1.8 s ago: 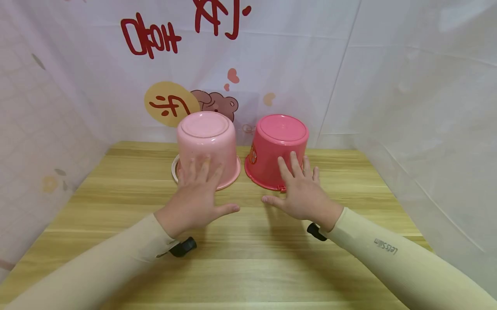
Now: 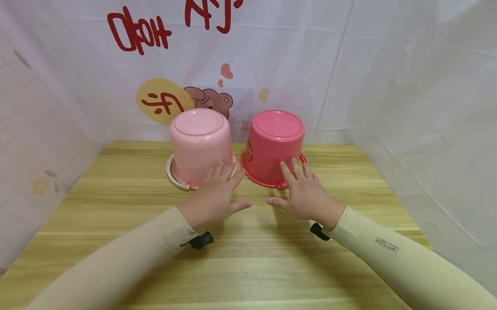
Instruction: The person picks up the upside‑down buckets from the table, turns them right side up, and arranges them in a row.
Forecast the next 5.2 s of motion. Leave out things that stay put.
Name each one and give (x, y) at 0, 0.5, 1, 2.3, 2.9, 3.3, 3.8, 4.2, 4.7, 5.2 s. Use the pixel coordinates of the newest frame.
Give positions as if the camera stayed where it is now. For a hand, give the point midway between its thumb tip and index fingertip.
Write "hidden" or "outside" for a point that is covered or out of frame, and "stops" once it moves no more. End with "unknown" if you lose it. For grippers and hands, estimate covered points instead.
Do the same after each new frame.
left hand: (249, 187) (254, 191) (258, 190) (260, 193) (260, 194) (260, 193) (259, 191) (253, 192) stops
right hand: (276, 182) (277, 185) (279, 188) (280, 195) stops

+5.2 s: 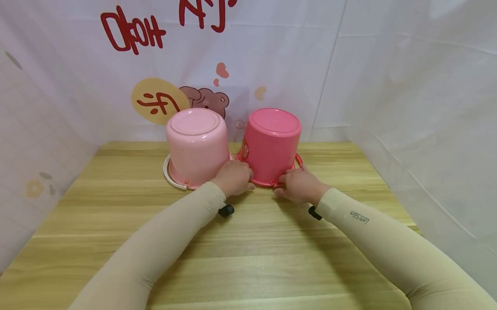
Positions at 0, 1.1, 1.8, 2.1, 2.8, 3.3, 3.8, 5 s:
dark pink bucket: (271, 146) (272, 137) (273, 130) (272, 127) (271, 129) (271, 133) (271, 138) (270, 157)
left hand: (251, 187) (254, 166) (254, 158) (254, 153) (258, 142) (257, 140) (256, 136) (256, 134)
right hand: (279, 193) (283, 174) (281, 162) (281, 158) (284, 145) (283, 141) (282, 137) (283, 130)

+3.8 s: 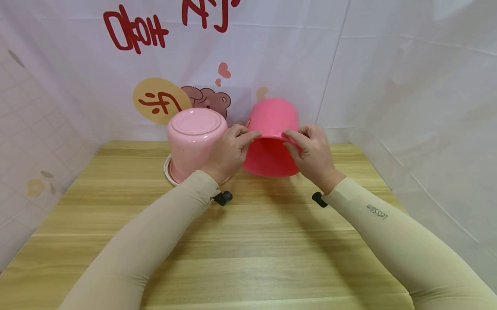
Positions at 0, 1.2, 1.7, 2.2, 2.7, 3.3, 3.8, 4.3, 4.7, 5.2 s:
dark pink bucket: (273, 139) (272, 158) (274, 158) (276, 158) (274, 154) (274, 153) (277, 150) (274, 148) stops
left hand: (258, 136) (259, 134) (256, 132) (254, 130) (251, 126) (248, 127) (246, 128) (242, 126) (242, 126) (244, 131)
right hand: (285, 138) (285, 131) (290, 125) (294, 121) (301, 127) (301, 122) (305, 119) (306, 126) (304, 129) (297, 135)

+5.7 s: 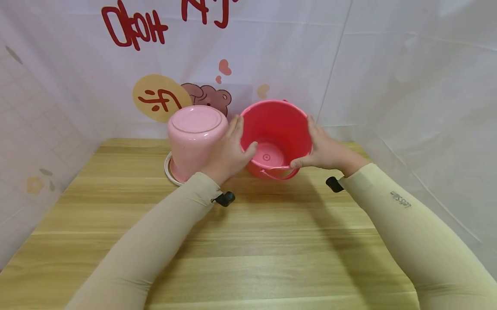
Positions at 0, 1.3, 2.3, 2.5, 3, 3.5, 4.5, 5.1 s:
left hand: (251, 129) (261, 126) (257, 122) stops
right hand: (297, 137) (301, 130) (292, 128) stops

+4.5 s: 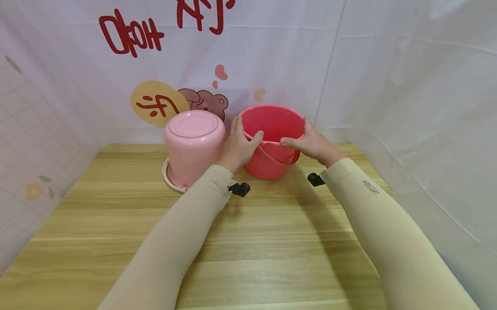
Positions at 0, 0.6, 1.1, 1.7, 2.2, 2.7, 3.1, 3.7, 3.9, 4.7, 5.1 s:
left hand: (251, 123) (252, 122) (256, 125) (211, 168) (176, 193) (178, 195) (178, 195) (178, 194) (178, 193) (180, 191) (176, 186)
right hand: (289, 128) (290, 128) (300, 115) (236, 166) (221, 185) (218, 193) (218, 194) (218, 194) (218, 194) (217, 192) (218, 186)

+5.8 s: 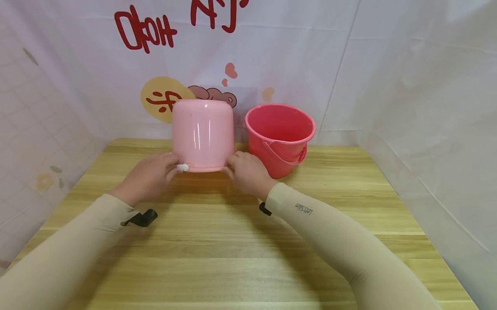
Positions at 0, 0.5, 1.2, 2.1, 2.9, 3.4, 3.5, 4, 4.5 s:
light pink bucket with white handle: (203, 136) (202, 128) (203, 130) (200, 137) (197, 161) stops
left hand: (180, 171) (179, 160) (181, 151) (177, 140) (176, 135) (177, 134) (176, 135) (171, 132) (166, 133)
right hand: (226, 171) (226, 162) (227, 158) (218, 149) (217, 146) (217, 144) (218, 144) (221, 137) (224, 133)

